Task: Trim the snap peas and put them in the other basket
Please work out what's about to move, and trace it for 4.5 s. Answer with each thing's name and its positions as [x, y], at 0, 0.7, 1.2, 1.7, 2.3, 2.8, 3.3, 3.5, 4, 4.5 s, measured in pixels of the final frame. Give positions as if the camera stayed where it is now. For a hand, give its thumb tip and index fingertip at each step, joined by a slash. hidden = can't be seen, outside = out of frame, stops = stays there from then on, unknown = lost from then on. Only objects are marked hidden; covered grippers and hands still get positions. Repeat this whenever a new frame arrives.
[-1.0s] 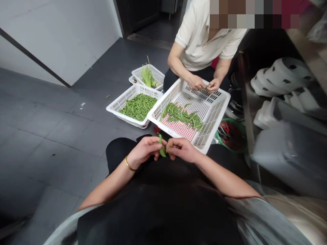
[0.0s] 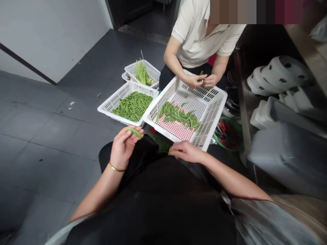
green snap pea pod: [135, 132] [134, 130] [139, 144] [141, 148] [148, 154] [150, 145] [140, 150] [141, 155] [133, 153] hidden
green snap pea pod: hidden hidden [173, 131] [148, 157] [156, 158] [156, 157] [154, 152] [156, 152] [141, 147] [140, 160]
left hand: [133, 133]/[136, 129] [141, 131]/[141, 132] [151, 144]/[151, 144] [154, 148]/[149, 151] [157, 149]/[159, 133] [160, 146]/[161, 135] [148, 146]/[146, 132] [153, 152]/[155, 149] [144, 146]/[143, 151] [148, 155]/[151, 148]
right hand: [172, 155]/[171, 157] [170, 123]/[168, 119] [170, 132]/[174, 134] [173, 156]/[175, 158] [159, 150]/[158, 150] [161, 148]/[163, 151] [161, 155]/[162, 152] [160, 151]/[161, 155] [168, 147]/[167, 150] [169, 139]/[168, 142]

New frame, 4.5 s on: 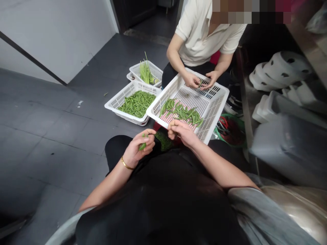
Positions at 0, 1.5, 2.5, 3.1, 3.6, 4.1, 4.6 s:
green snap pea pod: [143, 145] [152, 126] hidden hidden hidden hidden hidden
green snap pea pod: hidden hidden hidden [159, 135] [155, 152] [160, 146] [132, 131]
left hand: [151, 140]/[154, 135] [149, 130]/[149, 134] [156, 127]/[157, 131] [158, 128]/[156, 129] [160, 145]/[163, 146] [166, 149]/[167, 148] [136, 123]/[137, 128]
right hand: [170, 128]/[169, 131] [164, 141]/[161, 142] [179, 120]/[179, 120] [164, 139]/[166, 141] [181, 131]/[179, 135] [164, 142]/[168, 148] [175, 136]/[177, 136]

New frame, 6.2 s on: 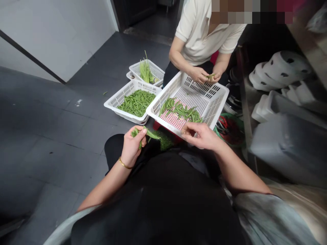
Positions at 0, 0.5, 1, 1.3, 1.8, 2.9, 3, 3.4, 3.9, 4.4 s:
green snap pea pod: [152, 135] [160, 139] [136, 129] hidden hidden hidden hidden hidden hidden hidden
green snap pea pod: hidden hidden hidden hidden [174, 124] [157, 149] [159, 153] [141, 132] hidden hidden
left hand: [148, 130]/[145, 132] [157, 143]/[155, 142] [142, 125]/[141, 128] [148, 126]/[145, 135] [160, 132]/[160, 132] [155, 156]/[155, 155] [157, 157]/[156, 157] [142, 123]/[141, 127] [152, 129]/[152, 128] [163, 132]/[160, 134]
right hand: [179, 138]/[180, 136] [164, 132]/[166, 137] [171, 144]/[169, 144] [178, 113]/[180, 113] [173, 121]/[175, 125] [176, 136]/[175, 132] [168, 146]/[168, 143] [161, 146]/[166, 152] [176, 110]/[176, 110] [160, 129]/[161, 129]

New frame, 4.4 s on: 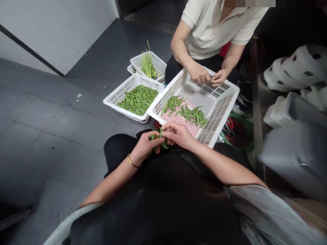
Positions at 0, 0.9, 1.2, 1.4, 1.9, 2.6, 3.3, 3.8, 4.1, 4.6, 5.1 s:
green snap pea pod: [163, 140] [158, 158] [152, 152] [125, 133] hidden hidden hidden hidden hidden hidden hidden
green snap pea pod: hidden hidden hidden hidden hidden hidden hidden hidden hidden [164, 143] [161, 154]
left hand: [166, 139]/[163, 140] [163, 157]/[163, 157] [156, 152]/[160, 150] [129, 127]/[133, 128] [159, 135]/[157, 135] [162, 158]/[163, 156] [164, 165]/[163, 168] [125, 88]/[125, 90] [130, 95]/[128, 91] [166, 138]/[167, 137] [162, 143]/[163, 150]
right hand: [163, 135]/[164, 135] [167, 151]/[168, 152] [170, 150]/[173, 157] [179, 141]/[181, 143] unknown

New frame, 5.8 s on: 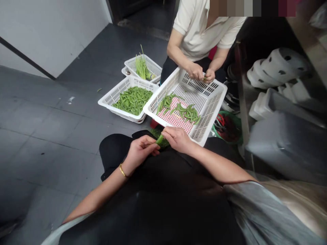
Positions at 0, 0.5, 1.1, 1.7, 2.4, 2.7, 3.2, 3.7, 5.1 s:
green snap pea pod: [160, 140] [130, 127] [139, 122] [137, 122] [157, 132] [150, 132] [154, 139] [157, 143] hidden
green snap pea pod: hidden hidden hidden hidden [166, 128] [159, 137] [164, 143] [159, 151] hidden
left hand: [159, 146]/[157, 145] [134, 127]/[133, 129] [142, 125]/[143, 126] [141, 126]/[141, 126] [167, 136]/[162, 135] [160, 134]/[161, 135] [166, 141]/[163, 142] [164, 147]/[165, 149] [155, 136]/[155, 142]
right hand: [161, 133]/[163, 140] [172, 138]/[170, 134] [167, 106]/[169, 104] [165, 110]/[169, 107] [162, 131]/[169, 134] [170, 136]/[170, 136] [165, 151]/[166, 155] [173, 148]/[170, 141] unknown

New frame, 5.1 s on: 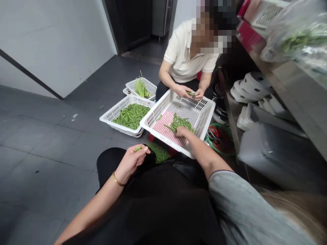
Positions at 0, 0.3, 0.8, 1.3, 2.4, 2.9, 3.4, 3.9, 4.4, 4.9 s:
green snap pea pod: hidden [158, 153] [151, 163] [150, 149] [139, 138] hidden hidden hidden hidden hidden
green snap pea pod: hidden hidden hidden hidden [166, 124] [160, 139] [146, 169] [151, 163] [152, 159] [149, 161]
left hand: [149, 148]/[148, 154] [154, 147]/[154, 144] [156, 153]/[155, 155] [146, 143]/[143, 144] [137, 142]/[139, 140] [155, 146]/[156, 146] [152, 160]/[149, 168] [155, 171]/[152, 171] [158, 162]/[157, 164] [153, 166]/[149, 173]

